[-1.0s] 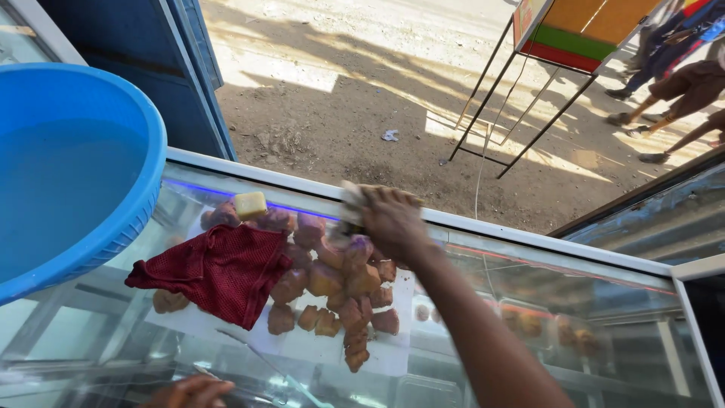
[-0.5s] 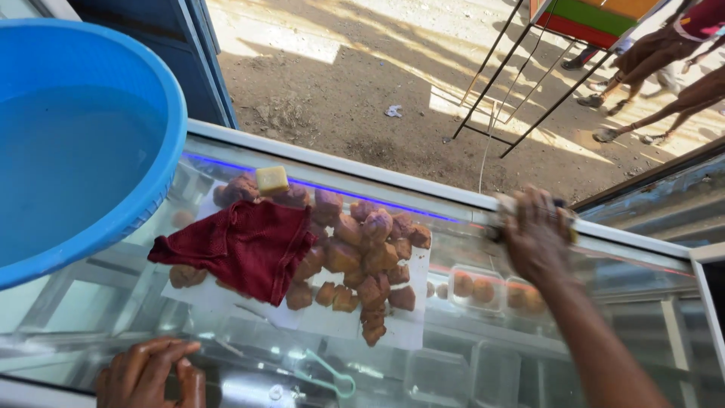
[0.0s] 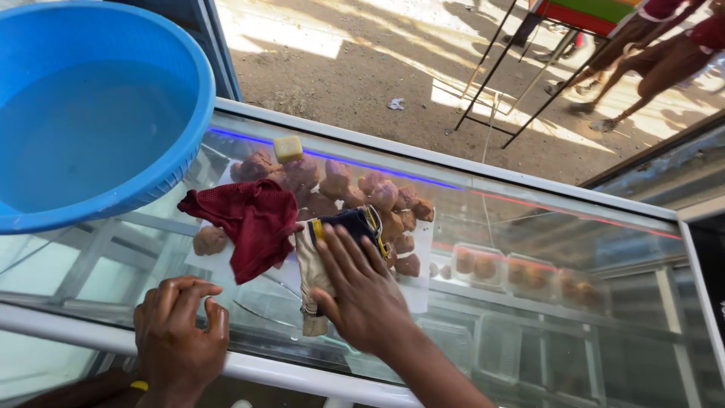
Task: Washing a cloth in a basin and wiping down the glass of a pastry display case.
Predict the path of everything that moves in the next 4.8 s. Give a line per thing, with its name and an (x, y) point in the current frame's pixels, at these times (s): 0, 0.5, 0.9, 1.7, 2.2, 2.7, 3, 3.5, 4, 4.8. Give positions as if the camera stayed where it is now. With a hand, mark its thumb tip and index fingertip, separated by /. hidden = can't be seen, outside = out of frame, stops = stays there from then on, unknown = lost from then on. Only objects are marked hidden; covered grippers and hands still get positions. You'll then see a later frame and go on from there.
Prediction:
navy, yellow and beige cloth: (338, 255) (585, 219) (359, 260) (538, 260) (495, 223) (394, 168) (280, 128) (241, 266) (468, 210) (479, 326)
dark red cloth: (247, 221) (247, 221) (247, 221) (293, 134) (314, 153) (215, 250) (167, 283) (101, 299) (74, 313) (248, 226)
pale yellow soap bar: (288, 147) (288, 147) (288, 147) (303, 136) (311, 130) (204, 188) (157, 220) (79, 237) (32, 246) (233, 193)
left hand: (206, 308)/(217, 294) (207, 303)/(216, 289) (212, 294)/(215, 280) (288, 156)/(274, 127) (316, 154)/(307, 128) (220, 203)/(218, 197) (152, 227)/(149, 220) (77, 233)/(71, 238) (32, 248)/(36, 247) (239, 223)/(229, 201)
right hand: (318, 289)/(326, 240) (539, 220)/(573, 207) (340, 310)/(345, 265) (515, 270)/(522, 247) (461, 224)/(474, 206) (356, 175)/(371, 150) (239, 158)/(242, 132) (257, 283)/(240, 260) (435, 220)/(445, 196) (491, 349)/(497, 361)

